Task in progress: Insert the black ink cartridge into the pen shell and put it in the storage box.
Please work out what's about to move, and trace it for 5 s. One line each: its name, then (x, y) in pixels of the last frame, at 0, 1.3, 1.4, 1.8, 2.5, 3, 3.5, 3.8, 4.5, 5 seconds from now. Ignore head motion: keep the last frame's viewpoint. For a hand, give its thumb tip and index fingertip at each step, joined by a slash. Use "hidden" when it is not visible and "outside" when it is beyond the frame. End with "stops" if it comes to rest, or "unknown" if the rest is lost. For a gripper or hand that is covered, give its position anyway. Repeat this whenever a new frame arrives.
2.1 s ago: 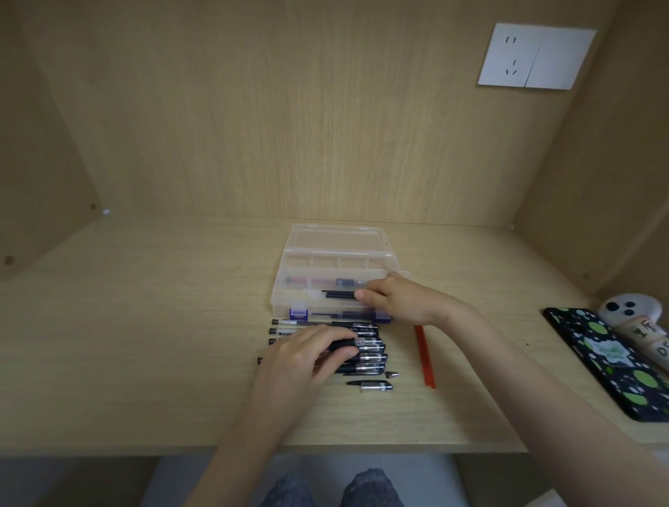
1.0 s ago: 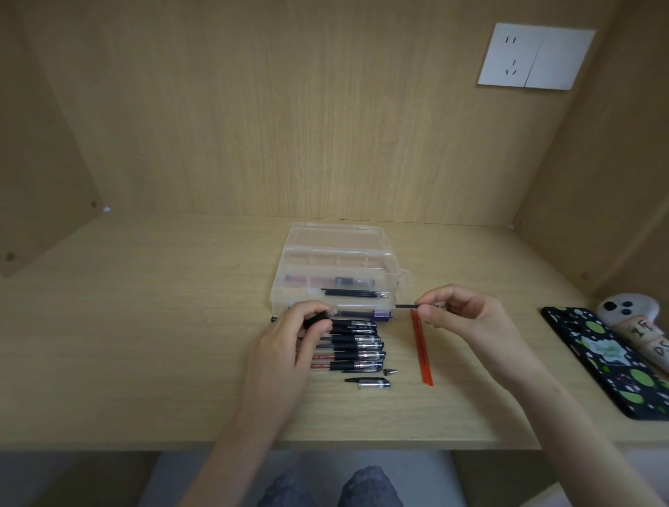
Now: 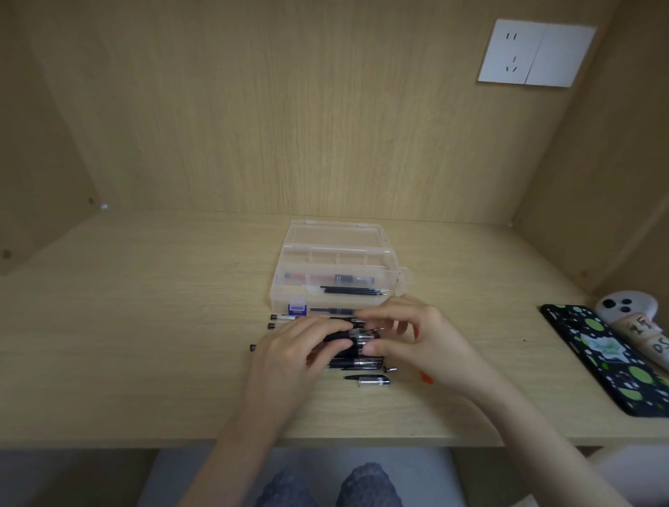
clear gel pen with black grip: (307, 339) (311, 347) (311, 346) (312, 348) (312, 350) (313, 349) (311, 351) (315, 346) (318, 346) (321, 349)
silver pen tip: (391, 369) (388, 332) (383, 333) (375, 337) (368, 339) (366, 340) (364, 343) (367, 333) (373, 337) hidden
clear pen cap with black clip: (370, 379) (370, 379) (370, 379) (370, 379) (370, 379) (370, 379) (370, 379) (370, 379) (396, 339) (371, 342)
left hand: (350, 336)/(349, 326) (352, 340)/(364, 322) (354, 342)/(364, 323) (355, 344)/(360, 325) (358, 348)/(359, 336) (358, 349)/(360, 333) (357, 351)/(358, 338) (354, 344)/(358, 323) (354, 344)/(360, 325) (356, 353)/(358, 332)
right hand: (361, 352)/(353, 319) (380, 341)/(382, 330) (374, 341)/(377, 332) (369, 348)/(369, 335) (363, 339)/(363, 332) (361, 340)/(364, 348) (358, 330)/(368, 356) (375, 364)/(381, 362) (407, 334)/(402, 337) (383, 341)/(379, 336)

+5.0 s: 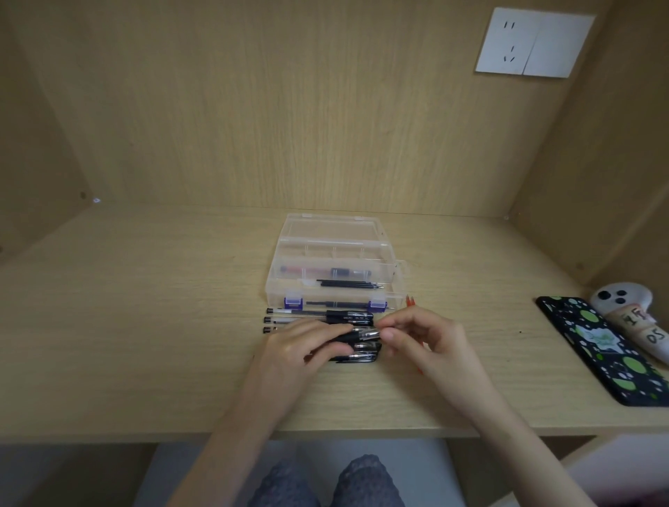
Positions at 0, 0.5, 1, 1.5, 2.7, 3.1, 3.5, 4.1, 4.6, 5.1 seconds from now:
clear gel pen with black grip: (317, 342) (317, 347) (359, 268) (333, 259) stops
clear pen cap with black clip: (367, 335) (365, 341) (400, 271) hidden (361, 259) stops
clear gel pen with black grip: (321, 359) (321, 359) (321, 359) (317, 357) (310, 345) stops
clear pen cap with black clip: (360, 359) (360, 359) (360, 359) (361, 358) (368, 339) (371, 365) (381, 380) stops
left hand: (352, 345)/(354, 325) (351, 346)/(356, 331) (342, 327)/(341, 292) (361, 363)/(358, 348) (358, 345)/(353, 317) (349, 342)/(350, 325) (356, 346)/(357, 334) stops
right hand: (379, 334)/(375, 328) (374, 340)/(370, 335) (413, 273)/(407, 268) (367, 252)/(358, 246) (370, 349)/(369, 336) (372, 374)/(370, 354) (368, 346)/(365, 335) (354, 352)/(355, 325) (359, 347)/(361, 336) (361, 345)/(362, 340)

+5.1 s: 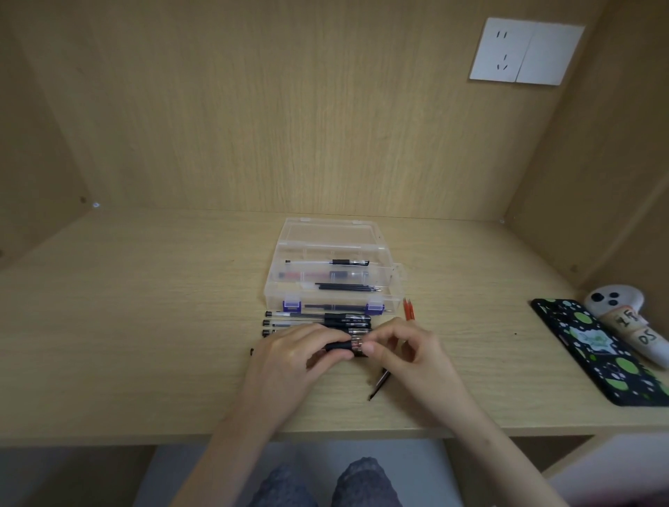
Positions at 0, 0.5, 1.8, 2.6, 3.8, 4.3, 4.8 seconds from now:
silver pen tip: (362, 344) (360, 344) (372, 354) stops
red ink cartridge: hidden hidden (357, 340) (385, 319) (415, 338) stops
black ink cartridge: hidden hidden hidden hidden hidden (333, 298) (359, 277)
left hand: (355, 348)/(351, 337) (355, 348)/(352, 338) (352, 346)/(351, 335) (351, 343)/(347, 330) (350, 343)/(346, 330) (348, 341)/(345, 329) (346, 338)/(343, 324)
right hand: (359, 348)/(360, 342) (359, 345)/(360, 334) (365, 361)/(365, 353) (430, 298)/(421, 300) (346, 282)/(365, 306) (352, 288)/(357, 301) (386, 267)/(383, 260)

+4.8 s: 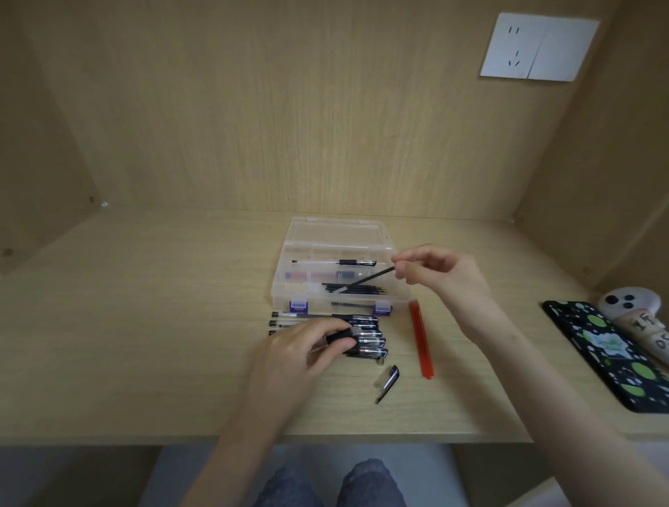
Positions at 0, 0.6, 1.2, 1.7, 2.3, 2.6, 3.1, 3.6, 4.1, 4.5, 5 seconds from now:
silver pen tip: (380, 360) (380, 360) (380, 360) (380, 360) (380, 360) (380, 360) (380, 360) (381, 360) (385, 346) (380, 334) (388, 329)
black ink cartridge: (367, 278) (401, 301) (397, 308) (396, 310) (396, 312) (396, 314) hidden hidden hidden hidden hidden
right hand: (395, 268)/(392, 261) (455, 276)/(439, 277) (451, 288)/(432, 287) (437, 291)/(427, 298) (439, 290)/(428, 297) (435, 286)/(434, 292) (380, 344)/(377, 330) (382, 358)/(378, 353) (381, 349)/(381, 345) (382, 337)/(382, 328) (389, 332)/(388, 324)

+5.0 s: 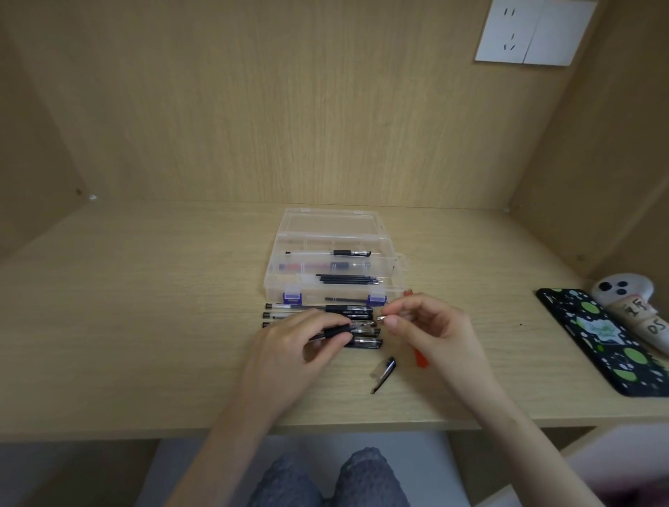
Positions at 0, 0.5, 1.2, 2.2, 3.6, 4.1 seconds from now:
clear gel pen with black grip: (310, 339) (311, 340) (311, 341) (312, 340) (318, 335) (324, 336)
clear pen cap with black clip: (384, 372) (384, 372) (384, 372) (384, 372) (390, 312) (373, 325)
silver pen tip: (382, 319) (364, 327) (362, 329) (361, 330) (369, 318) hidden
right hand: (383, 322)/(382, 314) (362, 326)/(361, 325) (359, 324)/(359, 323) (358, 323)/(361, 335) (392, 313)/(388, 308) (372, 322)/(365, 315)

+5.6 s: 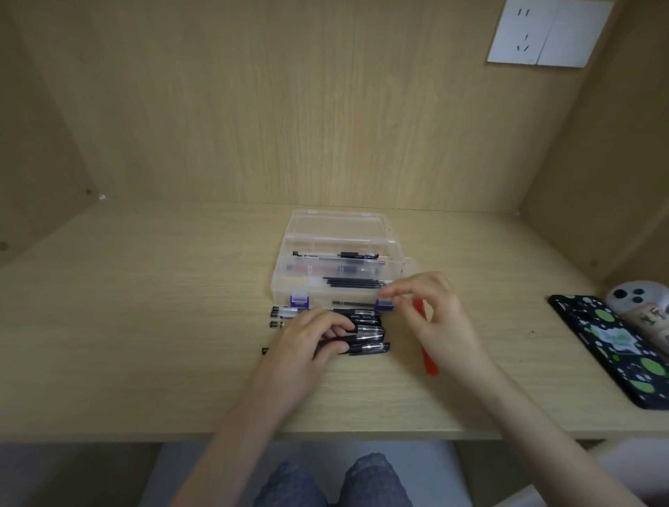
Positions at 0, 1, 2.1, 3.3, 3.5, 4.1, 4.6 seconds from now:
clear pen cap with black clip: (372, 348) (374, 341) (376, 365) stops
silver pen tip: hidden hidden (370, 345) (375, 341) (372, 342) (377, 343) (403, 334)
left hand: (345, 345)/(355, 329) (364, 341)/(365, 331) (364, 344)/(366, 336) (363, 343)/(365, 329) (365, 346)/(366, 331) (365, 346)/(361, 336) (358, 340)/(357, 330)
right hand: (392, 301)/(378, 295) (368, 347)/(367, 337) (364, 347)/(367, 347) (367, 346)/(369, 328) (367, 346)/(368, 335) (372, 340)/(371, 328) (395, 340)/(400, 334)

